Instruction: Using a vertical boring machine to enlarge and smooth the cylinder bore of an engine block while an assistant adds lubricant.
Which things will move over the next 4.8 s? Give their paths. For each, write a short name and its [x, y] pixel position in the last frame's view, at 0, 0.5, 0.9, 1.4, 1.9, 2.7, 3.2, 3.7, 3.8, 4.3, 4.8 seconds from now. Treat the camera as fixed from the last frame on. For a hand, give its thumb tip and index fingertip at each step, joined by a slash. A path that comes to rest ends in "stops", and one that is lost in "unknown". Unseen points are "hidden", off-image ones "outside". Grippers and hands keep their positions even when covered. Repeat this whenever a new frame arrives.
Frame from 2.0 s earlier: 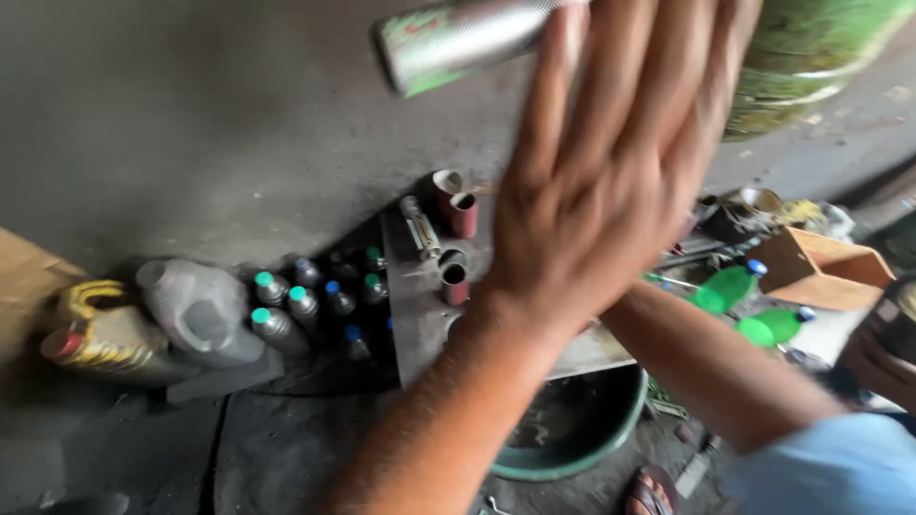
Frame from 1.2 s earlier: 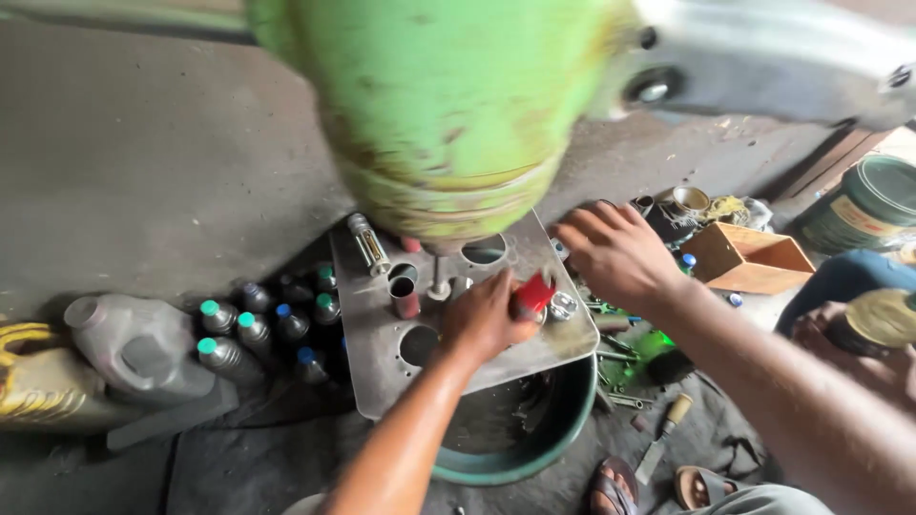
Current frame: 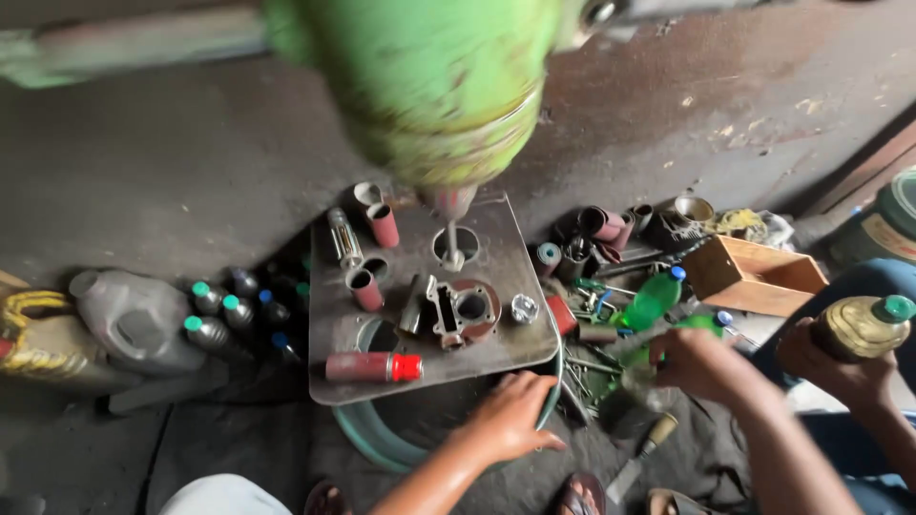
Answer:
clear blue-capped bottle of dark oil: [634, 393] [590, 380] [592, 351] [598, 349] [585, 344] [570, 342] [582, 338] [597, 329] [592, 330] [574, 328] [607, 347]
left hand: [558, 447]/[553, 386] [601, 484]/[567, 396] [509, 362]/[499, 307] [513, 360]/[494, 301] [513, 351]/[497, 303] [496, 337]/[466, 304] [517, 339]/[497, 298] [475, 290]/[473, 293] [483, 289]/[480, 295] [472, 299]/[473, 306] [507, 286]/[512, 283]
right hand: [651, 378]/[650, 367] [564, 405]/[616, 315] [616, 364]/[594, 317] [620, 354]/[601, 314] [600, 348]/[591, 316] [595, 345]/[585, 321] [603, 345]/[595, 317] [614, 336]/[609, 310] [614, 335]/[609, 311] [597, 333]/[593, 314] [631, 356]/[619, 321]

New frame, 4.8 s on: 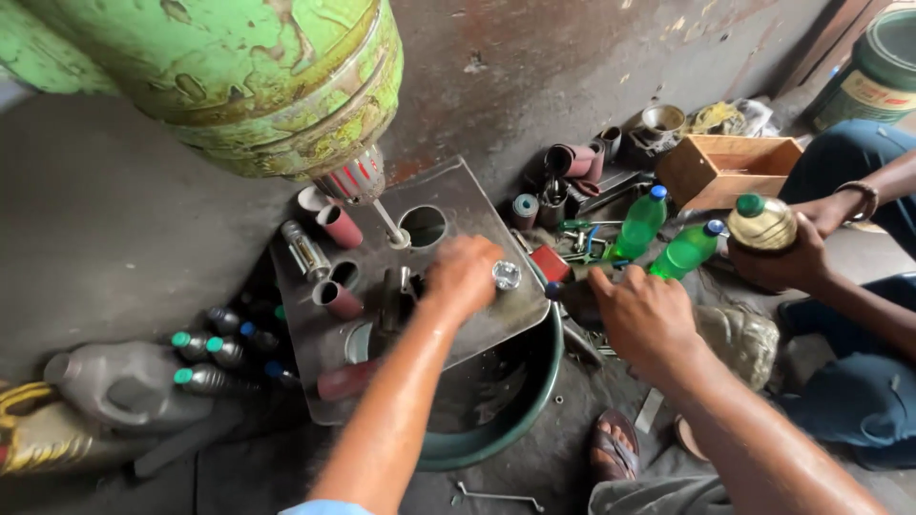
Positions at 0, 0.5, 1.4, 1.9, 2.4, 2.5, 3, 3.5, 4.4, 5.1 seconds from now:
clear blue-capped bottle of dark oil: [590, 300] [579, 285] [558, 272] [563, 279] [561, 284] [560, 280] [562, 236] [545, 215] hidden [497, 191]
small silver piston: [505, 275] [482, 262] [458, 268] [465, 288] [465, 284] [459, 285] [466, 274] [461, 276] hidden hidden
left hand: [481, 264]/[486, 260] [492, 278]/[495, 246] [455, 249]/[460, 242] [483, 259]/[474, 266] [488, 266]/[469, 267] [476, 273]/[458, 266] [469, 282]/[473, 248] [471, 279]/[469, 242] [467, 248]/[472, 238] [458, 256]/[461, 255]
right hand: [616, 303]/[596, 271] [613, 287]/[610, 270] [593, 270]/[589, 251] [589, 278]/[590, 266] [589, 286]/[588, 270] [588, 292]/[590, 268] [555, 278]/[579, 213] [530, 249]/[557, 184] [479, 250]/[482, 228] [481, 258]/[486, 259]

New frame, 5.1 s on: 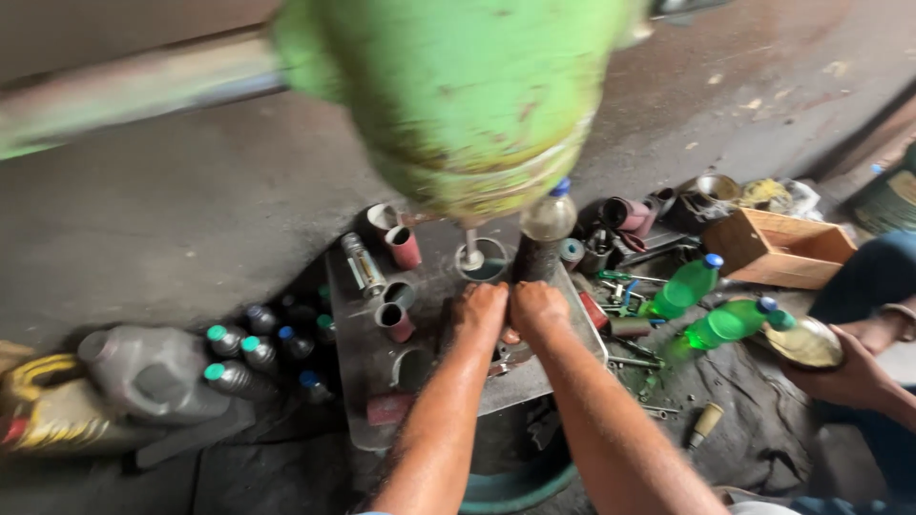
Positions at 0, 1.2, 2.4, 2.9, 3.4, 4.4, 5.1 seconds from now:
small silver piston: hidden [529, 309] [546, 323] [549, 321] [534, 324] [501, 331] hidden
long dark brown rod: hidden [606, 397] hidden hidden hidden [603, 433] [609, 328]
left hand: [494, 296]/[497, 295] [513, 360]/[510, 336] [540, 374]/[530, 350] [527, 363]/[529, 337] unknown
right hand: [519, 303]/[522, 303] [609, 411]/[615, 407] [550, 376]/[536, 366] [760, 374]/[728, 370] [701, 379]/[673, 374] [639, 424]/[656, 417] [627, 349]/[646, 337]

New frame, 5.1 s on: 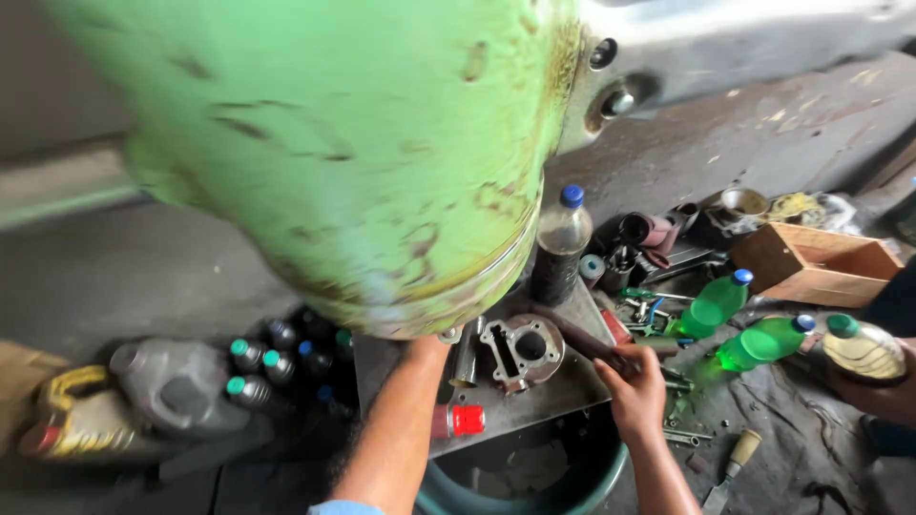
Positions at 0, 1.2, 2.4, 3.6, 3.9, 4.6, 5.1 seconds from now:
red honing tool wrapped in sandpaper: [452, 421] [466, 414] [535, 431] [531, 457] [535, 463] [529, 455] [512, 427]
long dark brown rod: [584, 340] [545, 341] stops
left hand: [468, 305]/[466, 301] [484, 428]/[463, 388] [561, 449]/[551, 389] [550, 474]/[562, 439] [551, 487]/[563, 451] [553, 469]/[554, 427] [532, 459]/[540, 425]
right hand: [602, 362]/[623, 349] [536, 403]/[534, 384] [537, 384]/[535, 363] [523, 405]/[537, 387] [518, 398]/[532, 393] [511, 380]/[529, 380] [526, 422]/[498, 353]

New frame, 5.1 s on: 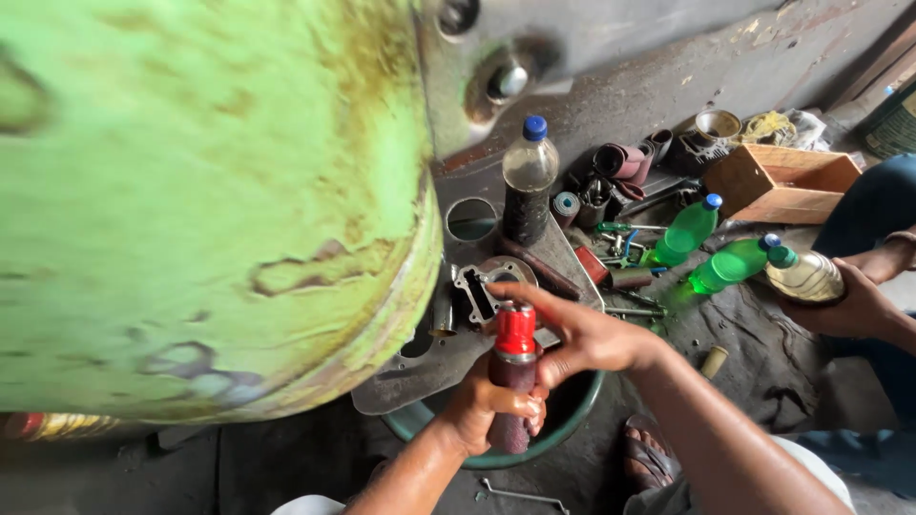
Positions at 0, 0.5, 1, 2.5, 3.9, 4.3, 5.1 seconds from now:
green boring drill machine: [200, 200] [200, 200] [200, 200] [200, 200] outside [471, 48] [580, 45]
red honing tool wrapped in sandpaper: [512, 375] [521, 282] [501, 287] hidden [509, 318] [513, 317] [526, 313]
left hand: [533, 407]/[539, 373] [551, 319]/[530, 267] [526, 300]/[509, 263] [537, 298]/[510, 243] [549, 215]/[530, 154] [558, 213]/[521, 186] [431, 178]/[401, 137]
right hand: [526, 370]/[495, 301] [536, 314]/[522, 254] [587, 257]/[596, 225] [533, 301]/[520, 277] [684, 96]/outside [595, 257]/[750, 155] [702, 115]/[783, 19]

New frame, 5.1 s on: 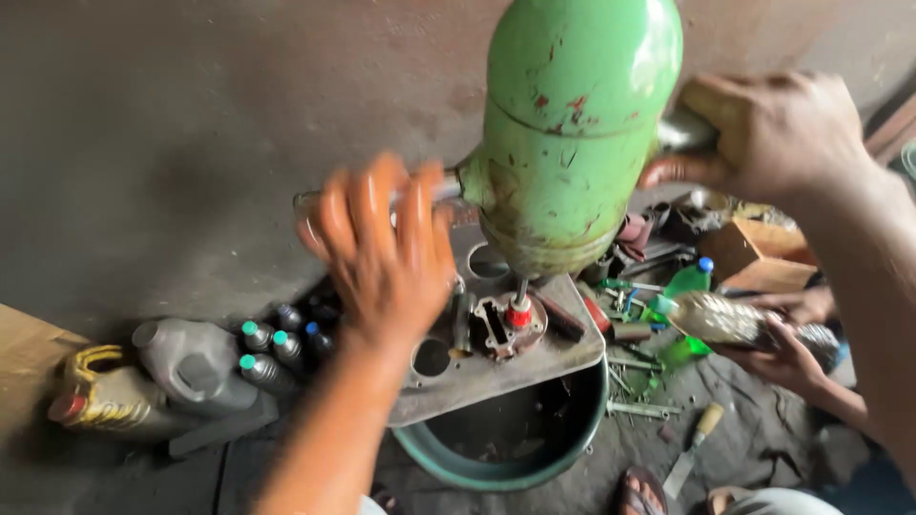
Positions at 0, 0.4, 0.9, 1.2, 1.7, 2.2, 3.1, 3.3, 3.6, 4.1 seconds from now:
green boring drill machine: [572, 129] [591, 127] [579, 138] [572, 140] [563, 158] [591, 126] [578, 151] [571, 159] [572, 143] [586, 144]
red honing tool wrapped in sandpaper: [518, 315] [518, 306] [512, 304] stops
left hand: [459, 207]/[444, 176] [435, 188]/[420, 165] [416, 189]/[418, 186] [419, 197]/[416, 205] [423, 214]/[419, 208] [407, 167]/[405, 159] [429, 202]/[426, 192] [426, 204]/[424, 199] [412, 171]/[404, 166] [421, 181]/[416, 186]
right hand: [655, 185]/[710, 128] [687, 159]/[699, 86] [672, 157]/[678, 95] [667, 153]/[679, 112] [658, 173]/[673, 134] [687, 145]/[676, 80] [668, 165]/[677, 127] [670, 178]/[677, 132] [687, 172]/[696, 120] [673, 149]/[672, 96]

